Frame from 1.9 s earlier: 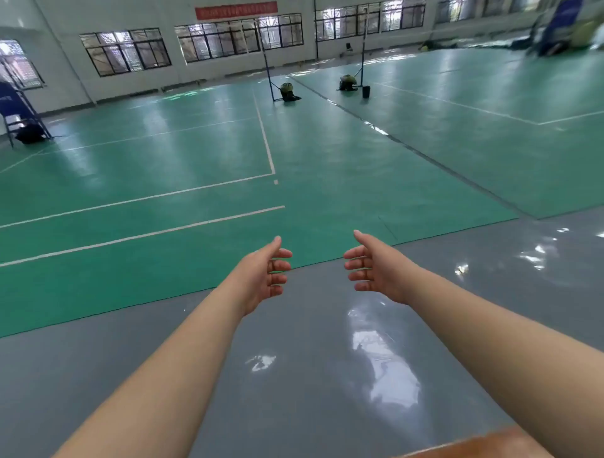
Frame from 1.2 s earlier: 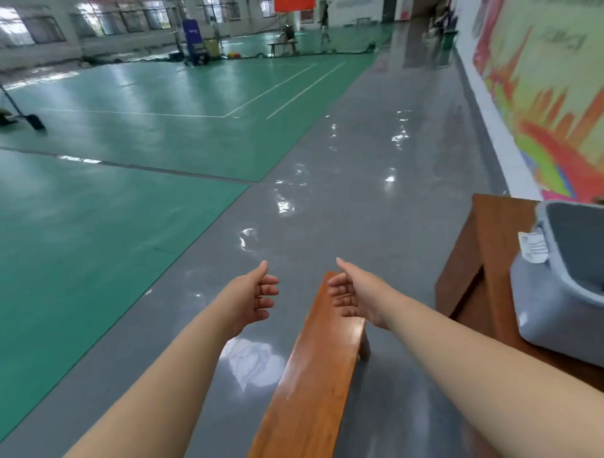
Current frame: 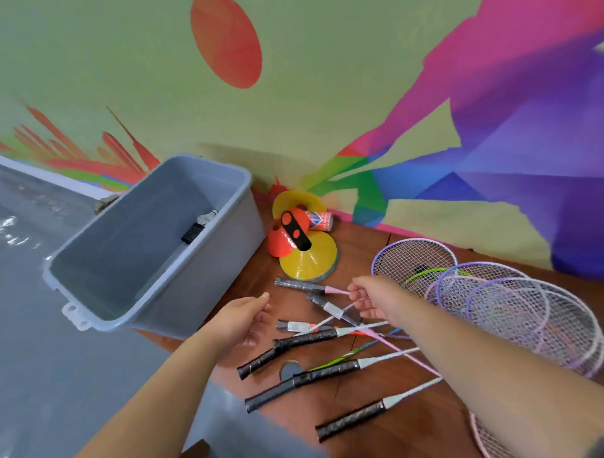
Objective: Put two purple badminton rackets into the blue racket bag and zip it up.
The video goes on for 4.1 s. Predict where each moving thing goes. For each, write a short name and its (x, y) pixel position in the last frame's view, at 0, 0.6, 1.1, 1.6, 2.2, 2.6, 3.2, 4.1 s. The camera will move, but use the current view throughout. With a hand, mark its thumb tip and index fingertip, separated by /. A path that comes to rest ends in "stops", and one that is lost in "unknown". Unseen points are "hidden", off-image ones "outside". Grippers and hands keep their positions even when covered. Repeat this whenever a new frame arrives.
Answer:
pair of purple badminton rackets: (491, 316) (491, 316) (491, 316) (480, 317) (552, 327) outside outside outside
left hand: (267, 294)/(271, 311) (345, 311)/(343, 318) (366, 321)/(371, 317) (388, 326)/(396, 325) (428, 362)/(438, 357) (474, 419)/(470, 423) outside outside
right hand: (355, 282)/(349, 292) (418, 360)/(411, 363) (426, 347)/(422, 355) (442, 334)/(448, 339) (484, 340)/(478, 344) (568, 393)/(561, 390) outside outside

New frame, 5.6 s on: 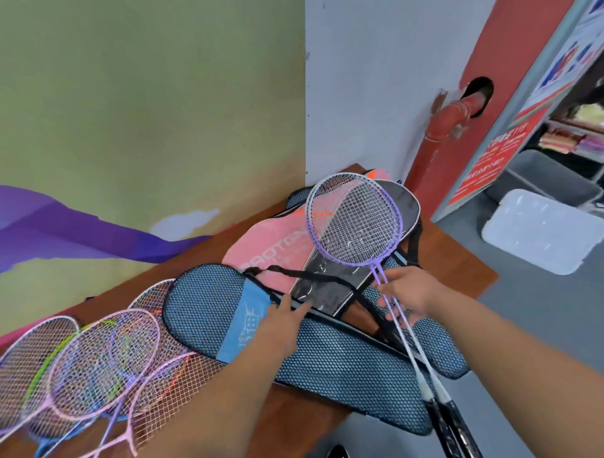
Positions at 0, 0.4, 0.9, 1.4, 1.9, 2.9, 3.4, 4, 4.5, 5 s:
pair of purple badminton rackets: (363, 244) (350, 261) (338, 294) (337, 297) (339, 325) (272, 320) (260, 331) (270, 342) (265, 360) (256, 368)
blue mesh racket bag: (297, 349) (295, 349) (276, 357) (269, 353) (280, 373) (269, 345) (249, 355) (250, 358) (253, 357) (255, 359)
left hand: (289, 348)/(305, 305) (283, 328)/(292, 322) (278, 332)/(262, 332) (298, 343)/(292, 345) (275, 333)/(265, 334) (285, 338)/(278, 326) (286, 372)/(272, 373) (297, 428)/(296, 433) (318, 427)/(310, 431) (309, 426)/(307, 431)
right hand: (383, 289)/(376, 290) (371, 306)/(366, 305) (367, 339)/(358, 337) (369, 336)/(364, 339) (380, 352)/(381, 357) (287, 323)/(275, 319) (265, 329)/(259, 328) (301, 362)/(312, 371) (319, 425)/(316, 424) (315, 418)/(311, 423)

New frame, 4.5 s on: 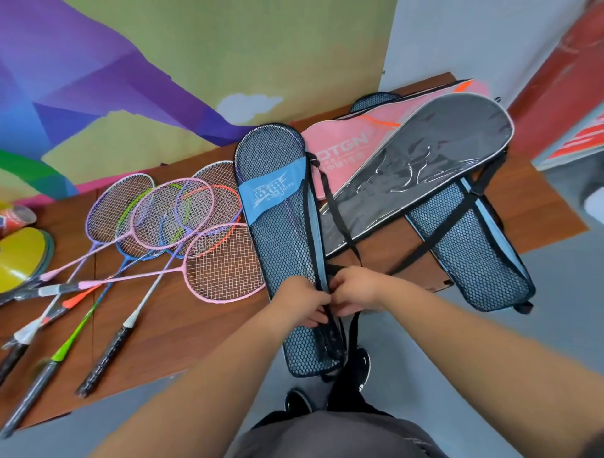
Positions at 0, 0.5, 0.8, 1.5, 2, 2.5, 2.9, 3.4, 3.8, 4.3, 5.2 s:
pair of purple badminton rackets: (297, 238) (287, 240) (291, 236) (342, 218) hidden hidden hidden hidden hidden hidden hidden
blue mesh racket bag: (288, 244) (286, 248) (293, 243) (352, 224) (386, 194) (421, 199) (406, 205) (393, 203) (352, 199) (342, 199) (329, 203)
left hand: (331, 300)/(323, 302) (324, 298)/(321, 302) (323, 295)/(324, 293) (315, 179)/(324, 171) (292, 173)/(289, 161) (306, 186)/(304, 171) (305, 196)/(298, 162) (301, 195)/(303, 178) (283, 187)/(282, 171) (343, 180)/(335, 178) (369, 184)/(363, 184)
right hand: (333, 304)/(331, 303) (331, 295)/(326, 297) (330, 278)/(322, 280) (425, 225)/(409, 224) (503, 195)/(487, 190) (341, 184)/(337, 173) (313, 180)/(310, 172) (319, 171)/(321, 174) (366, 173)/(369, 179) (366, 166)/(366, 171) (397, 162)/(399, 168)

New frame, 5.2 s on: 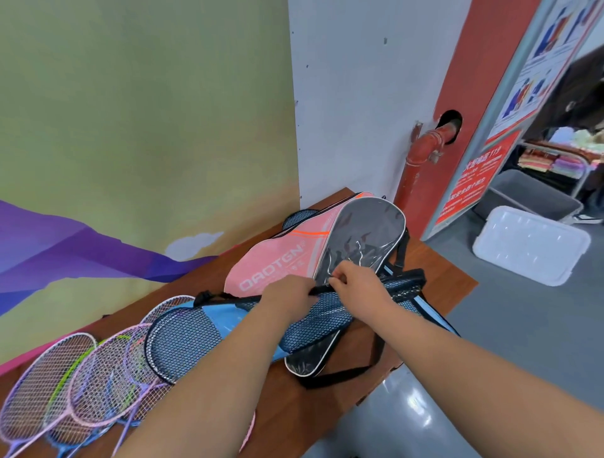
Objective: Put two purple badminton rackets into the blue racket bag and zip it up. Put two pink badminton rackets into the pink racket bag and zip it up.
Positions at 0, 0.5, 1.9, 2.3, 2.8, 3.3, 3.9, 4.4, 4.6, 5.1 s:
pair of purple badminton rackets: hidden hidden (276, 285) (196, 324) (17, 417) outside outside outside outside outside
blue mesh racket bag: (288, 323) (285, 314) (263, 294) (185, 320) (2, 410) outside outside outside outside outside
left hand: (316, 298)/(311, 298) (305, 282)/(301, 289) (255, 259)/(259, 266) (153, 292)/(155, 305) outside outside unknown
right hand: (332, 277)/(335, 280) (390, 258)/(387, 268) (305, 241)/(307, 246) (219, 253)/(215, 253) (21, 338)/(43, 325) outside outside outside outside outside

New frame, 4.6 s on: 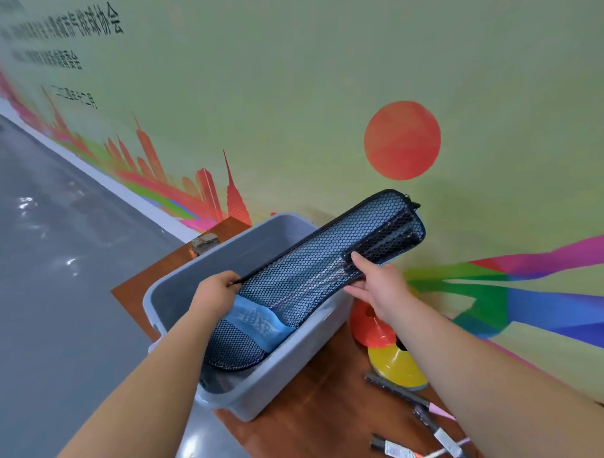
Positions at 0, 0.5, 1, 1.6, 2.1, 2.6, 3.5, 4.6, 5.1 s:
pair of purple badminton rackets: (297, 291) (308, 287) (312, 285) (312, 285) hidden hidden hidden hidden hidden
blue mesh racket bag: (302, 279) (299, 286) outside outside outside outside outside outside hidden
pink badminton racket: (445, 439) (445, 439) (445, 439) (445, 439) (445, 439) outside outside outside outside
pink badminton racket: (436, 409) (436, 409) (436, 409) (436, 409) (436, 409) (436, 409) outside hidden hidden
left hand: (236, 285)/(240, 289) (279, 299)/(275, 289) (331, 315)/(318, 321) (449, 369)/(453, 366) outside outside outside/(523, 452) outside outside
right hand: (351, 256)/(354, 254) (361, 277)/(361, 272) (391, 306)/(386, 308) (527, 397)/(516, 395) outside outside outside outside outside

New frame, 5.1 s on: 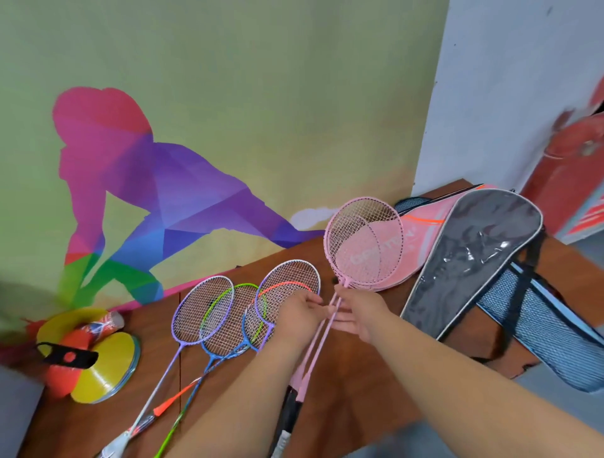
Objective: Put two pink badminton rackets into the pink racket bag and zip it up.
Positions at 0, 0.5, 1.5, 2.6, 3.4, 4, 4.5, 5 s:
pink badminton racket: (351, 269) (376, 258) (437, 258) (560, 267) (561, 309) (547, 347) (488, 295) (491, 252)
pink badminton racket: (345, 266) (366, 256) (428, 255) (552, 261) (557, 306) (541, 342) (483, 292) (484, 249)
gray clear-front racket bag: (467, 260) (467, 260) (467, 260) (467, 260) (456, 260) (465, 262) (460, 287) (464, 280)
left hand: (334, 310)/(321, 305) (350, 386)/(348, 369) (410, 369)/(414, 352) (508, 303)/(506, 309) (466, 294)/(459, 299) (470, 270)/(465, 269) (484, 285)/(478, 292) (492, 283)/(487, 290)
right hand: (332, 292)/(332, 298) (360, 282)/(361, 284) (416, 282)/(417, 285) (558, 282)/(557, 282) (586, 332)/(594, 335) (596, 391)/(592, 387) (524, 316)/(517, 321) (529, 242)/(500, 260)

